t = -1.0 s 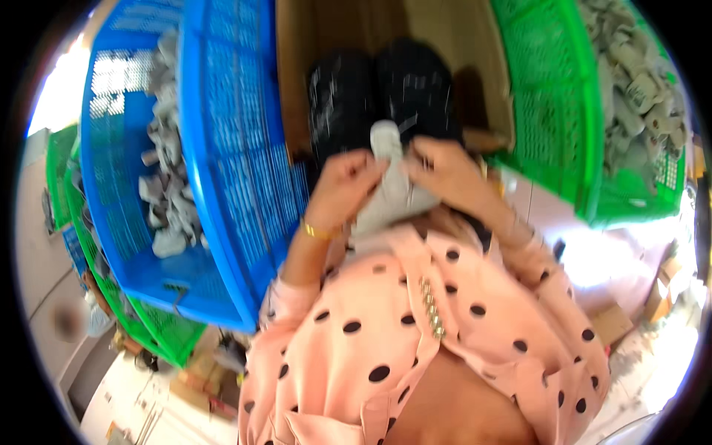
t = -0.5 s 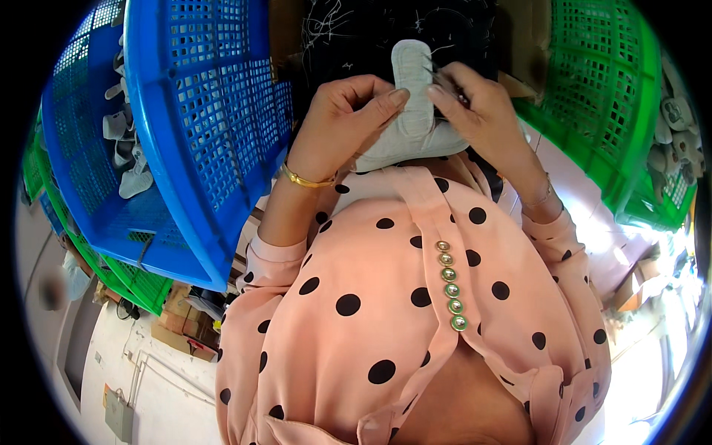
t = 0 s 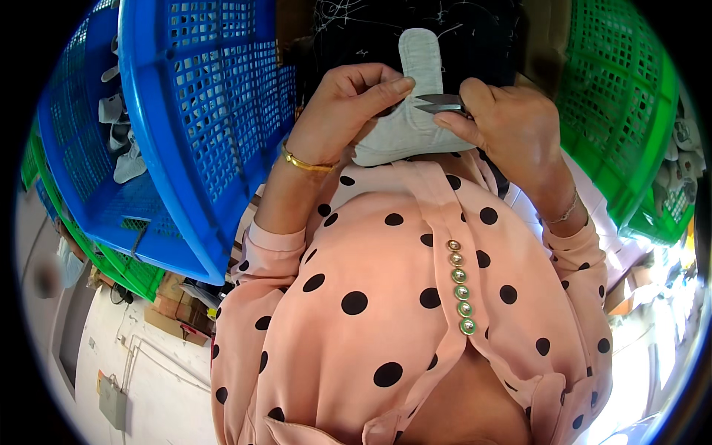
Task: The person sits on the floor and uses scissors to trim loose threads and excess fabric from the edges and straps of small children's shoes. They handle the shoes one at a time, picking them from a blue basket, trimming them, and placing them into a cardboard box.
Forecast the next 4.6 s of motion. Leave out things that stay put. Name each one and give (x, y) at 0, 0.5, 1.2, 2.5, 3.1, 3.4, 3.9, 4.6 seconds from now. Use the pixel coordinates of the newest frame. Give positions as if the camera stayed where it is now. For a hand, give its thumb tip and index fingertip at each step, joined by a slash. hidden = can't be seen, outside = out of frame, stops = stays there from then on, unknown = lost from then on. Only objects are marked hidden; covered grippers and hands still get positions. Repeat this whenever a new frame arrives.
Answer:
small light grey children's shoe with strap: (416, 122) (412, 122) (412, 124) (437, 114) (435, 122) (435, 124) (430, 123) (436, 122)
small metal thread scissors: (447, 105) (441, 104) (444, 109) (463, 65) (478, 77) (471, 106) (461, 71) (479, 73)
left hand: (407, 81)/(408, 96) (404, 87)/(408, 95) (411, 90)/(412, 99) (419, 111)/(423, 86) (430, 98)/(423, 90) (427, 96)/(421, 90) (414, 84)/(418, 88) (438, 77)/(437, 75)
right hand: (436, 120)/(485, 113) (432, 116)/(478, 114) (433, 123)/(479, 129) (438, 77)/(438, 93) (465, 94)/(493, 92) (465, 116)/(502, 117) (458, 84)/(464, 91) (453, 82)/(452, 93)

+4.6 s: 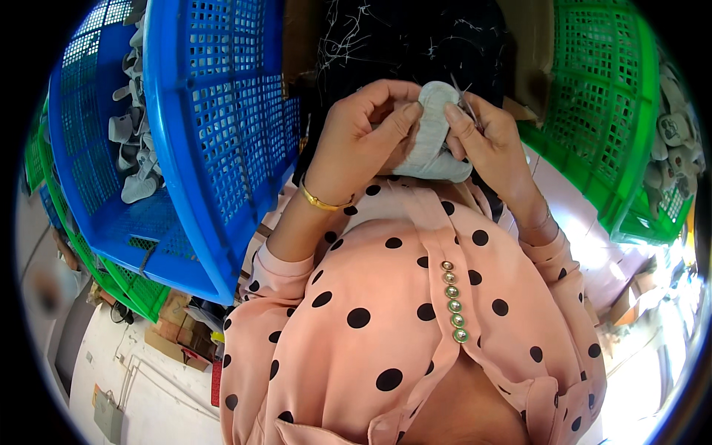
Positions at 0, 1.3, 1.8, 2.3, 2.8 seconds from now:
small metal thread scissors: (464, 102) (458, 116) (466, 101) (488, 82) (471, 123)
left hand: (427, 109)/(427, 106) (424, 110)/(419, 122) (425, 113)/(416, 127) (430, 112)/(419, 124) (423, 106)/(420, 116)
right hand: (441, 113)/(441, 122) (454, 132)/(492, 137) (462, 116)/(488, 120) (480, 75)/(483, 77) (460, 137)/(502, 136)

